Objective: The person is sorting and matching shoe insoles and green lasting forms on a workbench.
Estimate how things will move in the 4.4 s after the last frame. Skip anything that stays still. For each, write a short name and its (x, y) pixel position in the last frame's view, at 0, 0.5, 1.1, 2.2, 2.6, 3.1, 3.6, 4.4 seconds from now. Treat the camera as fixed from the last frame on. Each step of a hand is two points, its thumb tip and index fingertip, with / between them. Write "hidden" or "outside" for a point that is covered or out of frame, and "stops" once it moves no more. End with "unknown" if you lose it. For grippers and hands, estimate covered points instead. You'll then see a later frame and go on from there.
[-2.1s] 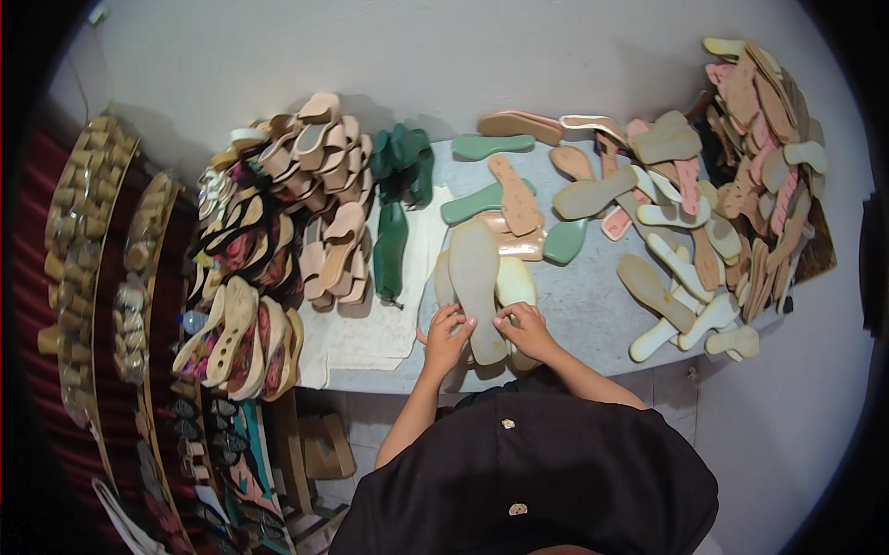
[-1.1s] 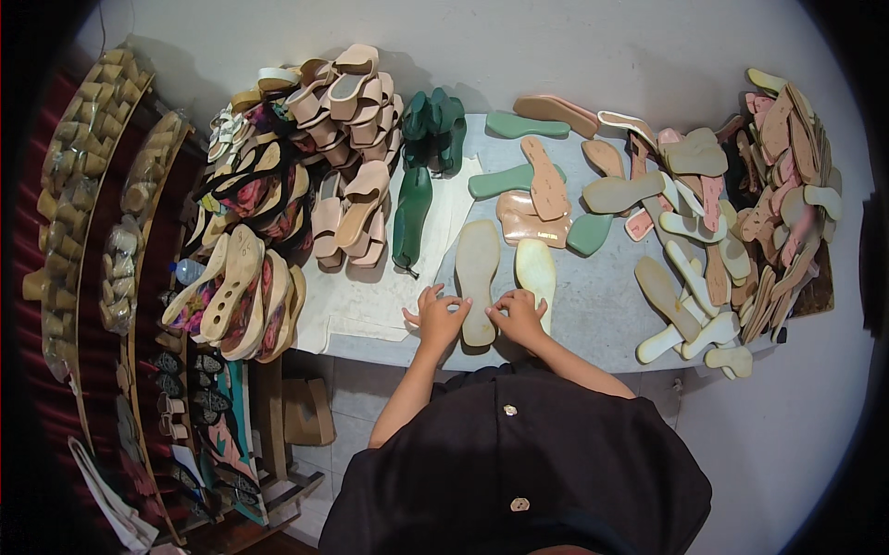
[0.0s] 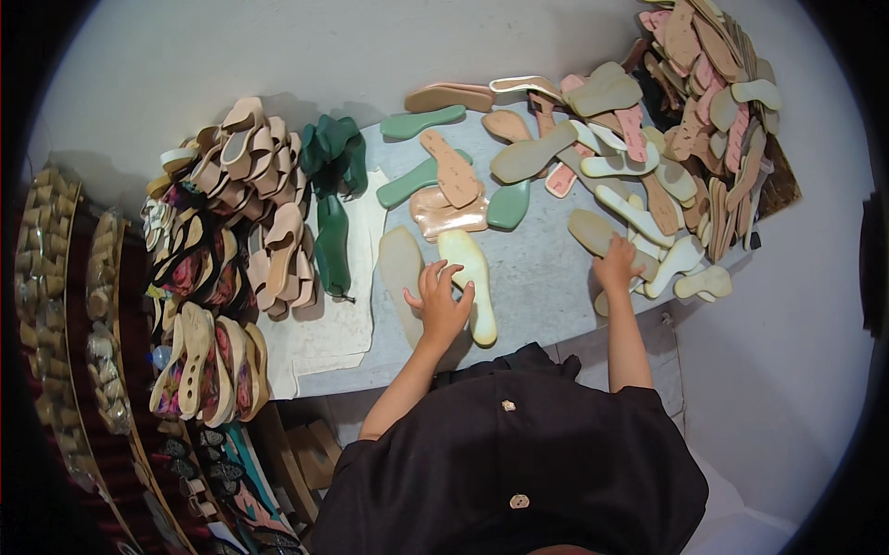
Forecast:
tan insole with yellow stain: (606, 241) (571, 236) (423, 275) (407, 285) stops
white insole: (626, 279) (626, 279) (626, 279) (626, 279) (626, 279) (626, 279) (636, 271) (468, 270)
left hand: (470, 288)/(460, 272) (489, 291)/(480, 278) (425, 305)/(425, 306) (405, 304)/(401, 313) (406, 304)/(404, 309) (411, 294)/(398, 282) (482, 280)/(473, 261) (429, 285)/(422, 257)
right hand: (595, 262)/(610, 236) (575, 275)/(596, 253) (440, 316)/(445, 299) (430, 307)/(445, 311) (428, 307)/(440, 311) (485, 280)/(493, 270) (608, 293)/(639, 277) (479, 314)/(486, 291)

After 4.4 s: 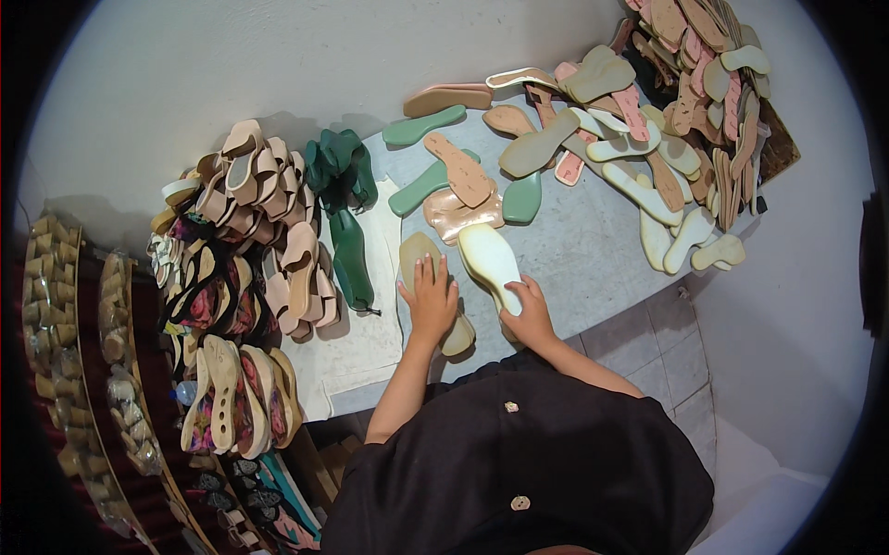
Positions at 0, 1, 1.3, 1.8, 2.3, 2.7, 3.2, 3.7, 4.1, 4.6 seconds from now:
cream insole: (654, 233) (654, 233) (654, 233) (659, 235) (657, 223) (653, 234) (631, 272) (494, 264) (498, 285) (500, 281)
white insole: (642, 193) (642, 193) (642, 193) (642, 193) (642, 193) (620, 205) (595, 230) stops
left hand: (453, 288)/(443, 260) (461, 289)/(447, 259) (481, 286)/(473, 252) (517, 306)/(514, 275) (520, 304)/(512, 271) (528, 290)/(514, 264) (561, 282)/(544, 247) (494, 297)/(494, 292) (503, 318)/(488, 309) (528, 318)/(489, 298)
right hand: (507, 311)/(511, 287) (499, 314)/(505, 288) (521, 297)/(539, 275) (651, 258)/(673, 249) (638, 251)/(668, 232) (643, 259)/(661, 233) (655, 288)/(643, 251) (517, 265)/(518, 249) (504, 294)/(513, 289) (511, 293)/(517, 286)

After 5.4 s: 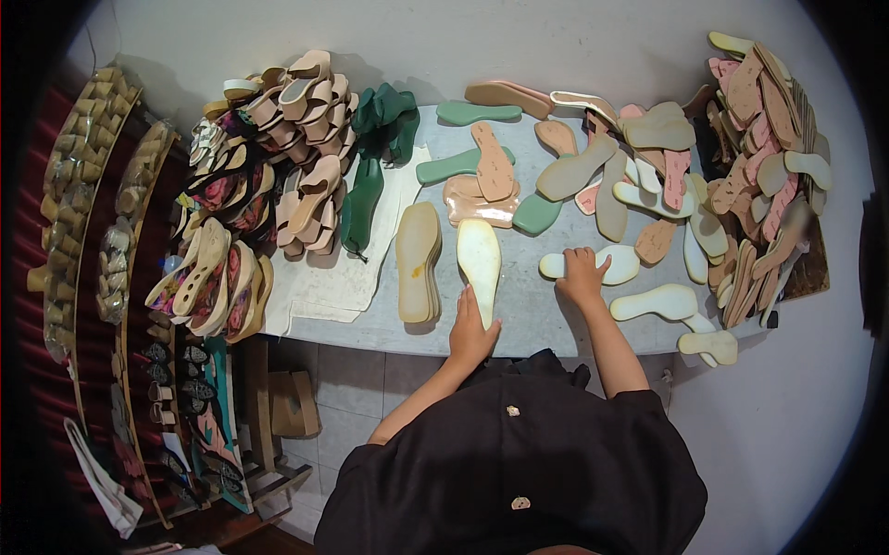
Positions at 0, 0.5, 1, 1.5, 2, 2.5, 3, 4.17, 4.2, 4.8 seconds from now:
white insole: (592, 265) (489, 266) (474, 276) (480, 274) (481, 279) (480, 278) (477, 270) stops
white insole: (657, 302) (657, 302) (657, 302) (657, 302) (657, 302) (657, 302) (657, 302) (513, 242) (494, 242) (415, 251)
left hand: (495, 322)/(468, 288) (424, 295)/(411, 274) (465, 308)/(454, 286) (459, 251)/(457, 241) (460, 260)/(456, 251) (454, 266)/(458, 255) (496, 306)/(476, 263) (476, 285)/(473, 259) (462, 281)/(457, 256) (383, 278)/(396, 260)
right hand: (564, 281)/(567, 257) (499, 316)/(474, 298) (500, 295)/(486, 262) (499, 253)/(510, 240) (495, 258)/(502, 248) (504, 263)/(510, 249) (598, 284)/(616, 271) (493, 314)/(513, 275) (486, 315)/(503, 276) (414, 316)/(421, 281)

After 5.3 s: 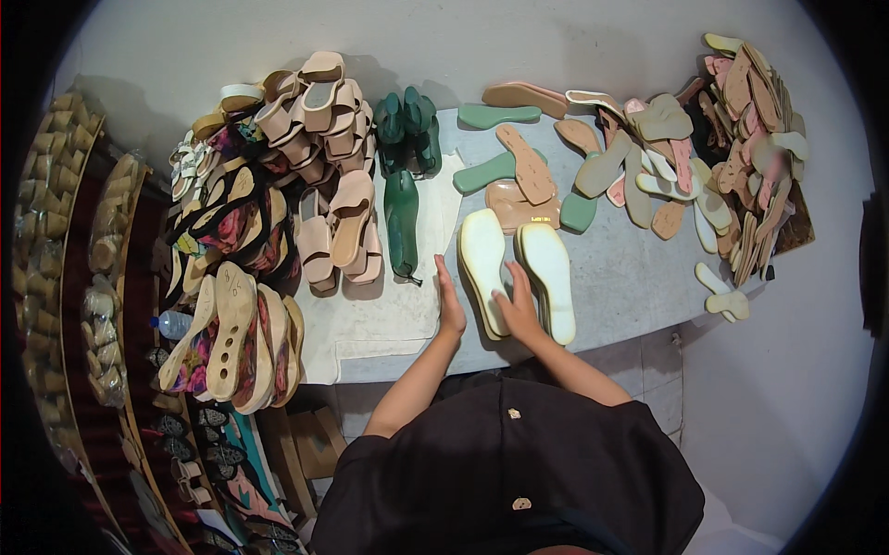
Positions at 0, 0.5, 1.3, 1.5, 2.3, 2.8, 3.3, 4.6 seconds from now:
white insole: (714, 283) (714, 283) (714, 283) (714, 283) (714, 283) (714, 283) (714, 283) (669, 261)
pale yellow insole: (728, 304) (728, 304) (728, 304) (728, 304) (728, 304) (728, 304) (721, 307) (710, 250)
right hand: (494, 299)/(507, 267) (514, 264)/(508, 252) (501, 262)/(511, 248) (491, 266)/(512, 250) (526, 279)/(546, 252) (651, 290)/(658, 290) (718, 308)/(713, 326) (696, 275)/(699, 266)

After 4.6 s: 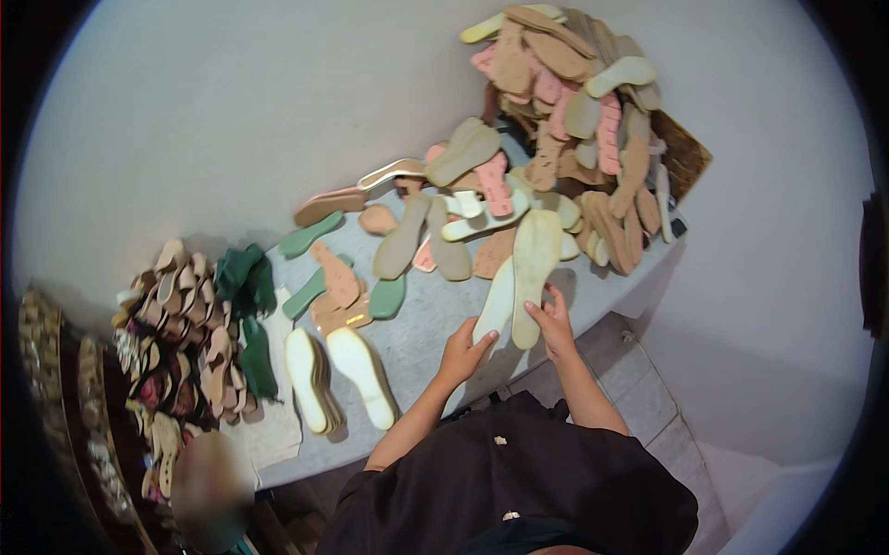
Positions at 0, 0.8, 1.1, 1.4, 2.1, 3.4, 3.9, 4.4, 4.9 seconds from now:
white insole: (496, 304) (314, 344) (307, 367) (311, 369) (312, 376) hidden hidden hidden hidden
pale yellow insole: (533, 271) (409, 297) (374, 317) (365, 330) (326, 355) (308, 376) stops
white insole with peach underside: (335, 275) (335, 275) (335, 275) (335, 275) (335, 275) (335, 275) (345, 270) (325, 271) (373, 347)
left hand: (495, 337)/(487, 326) (342, 393)/(309, 381) (332, 405)/(302, 396) (338, 406)/(307, 398) (319, 400)/(302, 396) (314, 382)/(296, 369) (331, 372)/(316, 350) stops
right hand: (528, 306)/(544, 288) (425, 339)/(430, 327) (401, 357)/(404, 347) (396, 364)/(397, 356) (363, 381)/(364, 377) (325, 368)/(331, 336) (358, 309)/(367, 272) (353, 257)/(366, 251) (373, 285)/(382, 281)

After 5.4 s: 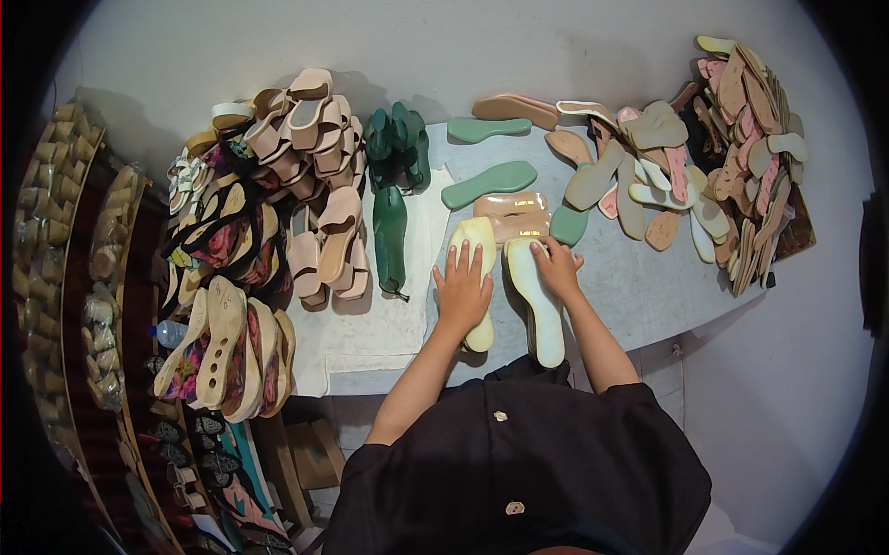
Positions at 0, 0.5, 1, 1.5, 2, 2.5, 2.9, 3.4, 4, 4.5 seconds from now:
white insole with peach underside: (536, 298) (541, 296) (542, 293) (542, 282) (542, 282) (542, 282) (542, 282) hidden hidden hidden
white insole with yellow edge: (663, 197) (663, 197) (663, 197) (663, 197) (655, 202) (624, 237) (562, 272) (546, 279) (543, 285) (541, 288)
left hand: (488, 279)/(478, 249) (488, 278)/(478, 248) (524, 278)/(515, 246) (555, 310)/(551, 278) (576, 296)/(564, 274) (554, 314)/(536, 292) (522, 329)/(506, 306) (540, 331)/(526, 305) (554, 343)/(514, 323) (540, 314)/(504, 301)
right hand: (534, 247)/(537, 245) (536, 246)/(546, 231) (550, 262)/(553, 243) (633, 228)/(641, 209) (635, 215)/(630, 195) (610, 288)/(590, 277) (557, 325)/(538, 325) (547, 336)/(525, 331) (556, 307)/(552, 275) (548, 290)/(547, 262)

